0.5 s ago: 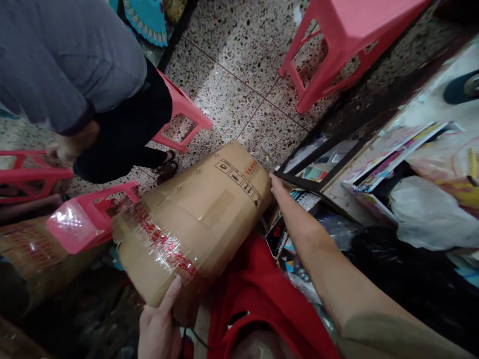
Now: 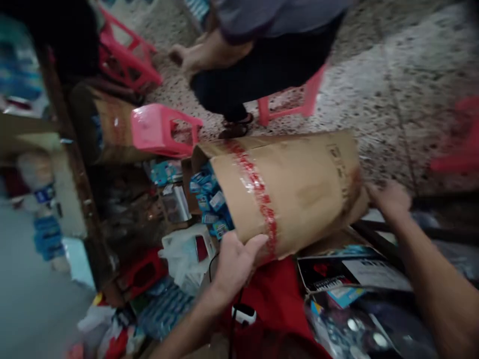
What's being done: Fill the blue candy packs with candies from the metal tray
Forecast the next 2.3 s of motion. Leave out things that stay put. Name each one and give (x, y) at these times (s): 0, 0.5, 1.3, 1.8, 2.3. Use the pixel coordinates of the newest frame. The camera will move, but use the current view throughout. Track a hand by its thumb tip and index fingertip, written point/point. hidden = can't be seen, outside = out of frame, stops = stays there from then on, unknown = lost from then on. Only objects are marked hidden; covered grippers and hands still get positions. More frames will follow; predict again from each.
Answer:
large brown carton with red tape: (277, 197) (206, 206) (171, 219) (166, 208) (167, 204)
left hand: (265, 236)/(266, 227) (225, 242)/(229, 244) (172, 222)/(178, 218) (214, 218)/(224, 218) (194, 202)/(191, 191)

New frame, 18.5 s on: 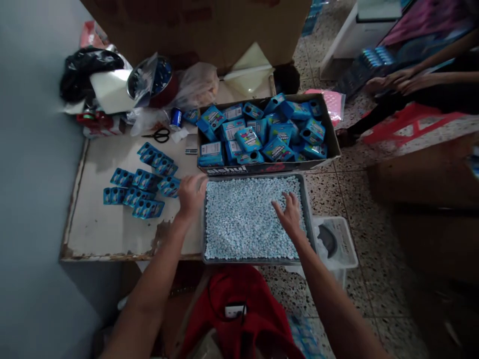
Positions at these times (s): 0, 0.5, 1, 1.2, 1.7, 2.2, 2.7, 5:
blue candy pack: hidden hidden (219, 190) (228, 196) (235, 201) (238, 202) (233, 195) (228, 205)
handful of pale blue candies: hidden hidden (249, 202) (259, 206) (256, 202) (256, 202) hidden hidden
left hand: (209, 181)/(209, 178) (251, 166)/(254, 149) (222, 193)/(223, 180) (225, 201)/(230, 191) (232, 204)/(240, 197) (236, 205)/(244, 198) (233, 200)/(238, 192) (227, 210)/(230, 201)
right hand: (274, 202)/(281, 195) (253, 187)/(264, 185) (258, 190)/(254, 195) (265, 195)/(261, 201) (267, 192)/(260, 197) (273, 194)/(259, 198) (259, 205)/(251, 202) (257, 201)/(255, 203)

